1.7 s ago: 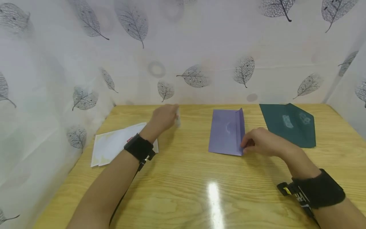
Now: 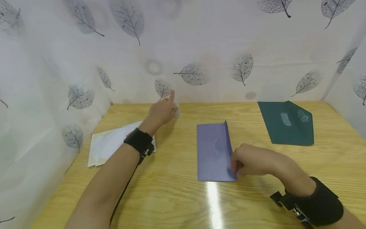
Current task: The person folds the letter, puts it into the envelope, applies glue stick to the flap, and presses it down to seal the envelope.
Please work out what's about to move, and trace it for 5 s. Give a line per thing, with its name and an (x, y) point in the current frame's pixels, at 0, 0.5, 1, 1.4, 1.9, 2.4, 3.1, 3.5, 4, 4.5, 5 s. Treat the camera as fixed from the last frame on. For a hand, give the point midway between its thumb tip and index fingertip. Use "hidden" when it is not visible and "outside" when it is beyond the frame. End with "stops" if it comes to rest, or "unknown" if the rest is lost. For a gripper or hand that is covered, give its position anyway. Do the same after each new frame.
white letter paper with gold corners: (119, 143) (119, 143) (124, 144) (125, 143) (126, 145) (125, 145) (129, 144) (130, 141) (140, 139) (162, 136) (192, 148)
left hand: (175, 99) (142, 116) (136, 134) (137, 136) (136, 136) (136, 136) (138, 127) (137, 120) (142, 116) (151, 115) (171, 128)
right hand: (236, 176) (237, 176) (239, 179) (238, 179) (236, 179) (234, 176) (233, 174) (231, 173) (228, 163) (224, 153) (220, 151)

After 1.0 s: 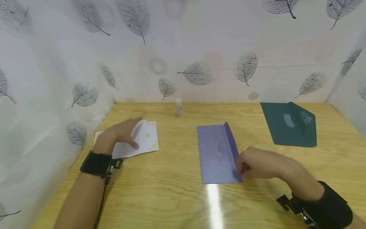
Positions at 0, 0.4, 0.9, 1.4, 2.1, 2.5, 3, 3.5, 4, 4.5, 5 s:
white letter paper with gold corners: (128, 141) (129, 141) (130, 142) (130, 142) (133, 142) (135, 139) (146, 137) (169, 133) (200, 145) (209, 153) (216, 156)
left hand: (140, 132) (140, 134) (139, 135) (139, 134) (141, 126) (141, 119) (146, 114) (156, 113) (176, 126) (182, 132) (184, 139)
right hand: (242, 178) (241, 179) (239, 179) (237, 175) (236, 173) (234, 173) (231, 163) (227, 152) (224, 150) (225, 146) (230, 151)

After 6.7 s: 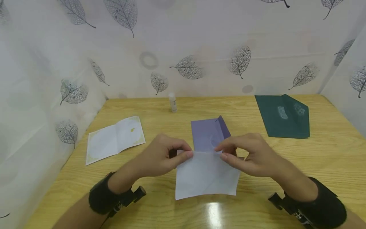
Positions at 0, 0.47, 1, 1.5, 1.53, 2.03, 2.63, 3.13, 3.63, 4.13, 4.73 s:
white letter paper with gold corners: (208, 174) (207, 182) (203, 182) (202, 179) (201, 179) (197, 179) (204, 189) (205, 172) (221, 129) (222, 120) (222, 120)
left hand: (191, 158) (194, 165) (189, 164) (192, 163) (192, 163) (191, 166) (194, 170) (191, 152) (188, 130) (196, 152) (191, 166)
right hand: (220, 155) (214, 168) (223, 164) (215, 164) (214, 164) (216, 169) (217, 179) (216, 171) (233, 129) (234, 125) (233, 125)

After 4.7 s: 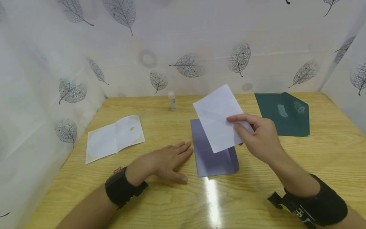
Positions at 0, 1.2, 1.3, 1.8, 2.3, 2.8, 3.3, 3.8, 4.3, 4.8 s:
purple envelope: (212, 153) (197, 160) (194, 164) (193, 173) (192, 173) (191, 169) (191, 169) (198, 169) (209, 169) (210, 170)
white letter paper with gold corners: (222, 118) (220, 121) (219, 121) (219, 120) (219, 121) (218, 120) (219, 121) (218, 118) (215, 119) (210, 130)
left hand: (190, 165) (190, 201) (191, 207) (188, 181) (169, 164) (173, 167) (173, 168) (177, 170) (185, 163) (187, 161)
right hand: (233, 123) (231, 125) (231, 125) (230, 126) (230, 126) (229, 126) (229, 126) (228, 128) (227, 129) (223, 136)

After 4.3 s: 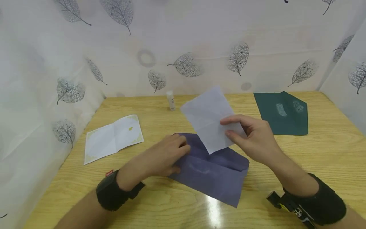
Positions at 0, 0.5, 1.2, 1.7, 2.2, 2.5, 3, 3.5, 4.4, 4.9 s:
white letter paper with gold corners: (213, 120) (207, 130) (208, 129) (210, 136) (210, 139) (210, 143) (210, 149) (207, 147) (204, 152) (205, 151)
right hand: (224, 129) (220, 136) (220, 135) (220, 139) (218, 134) (219, 134) (215, 140) (216, 139) (218, 158) (217, 153)

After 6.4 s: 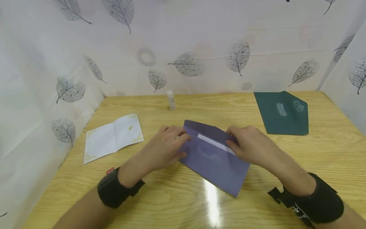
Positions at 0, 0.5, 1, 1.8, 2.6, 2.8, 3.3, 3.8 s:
white glue stick: (171, 100) (171, 100) (171, 100) (173, 101) (188, 105) (200, 117) (224, 140) (222, 148)
white letter paper with gold corners: (216, 144) (223, 144) (223, 146) (224, 148) (221, 161) stops
left hand: (187, 147) (174, 117) (173, 98) (173, 99) (189, 105) (200, 118) (219, 138) (220, 150)

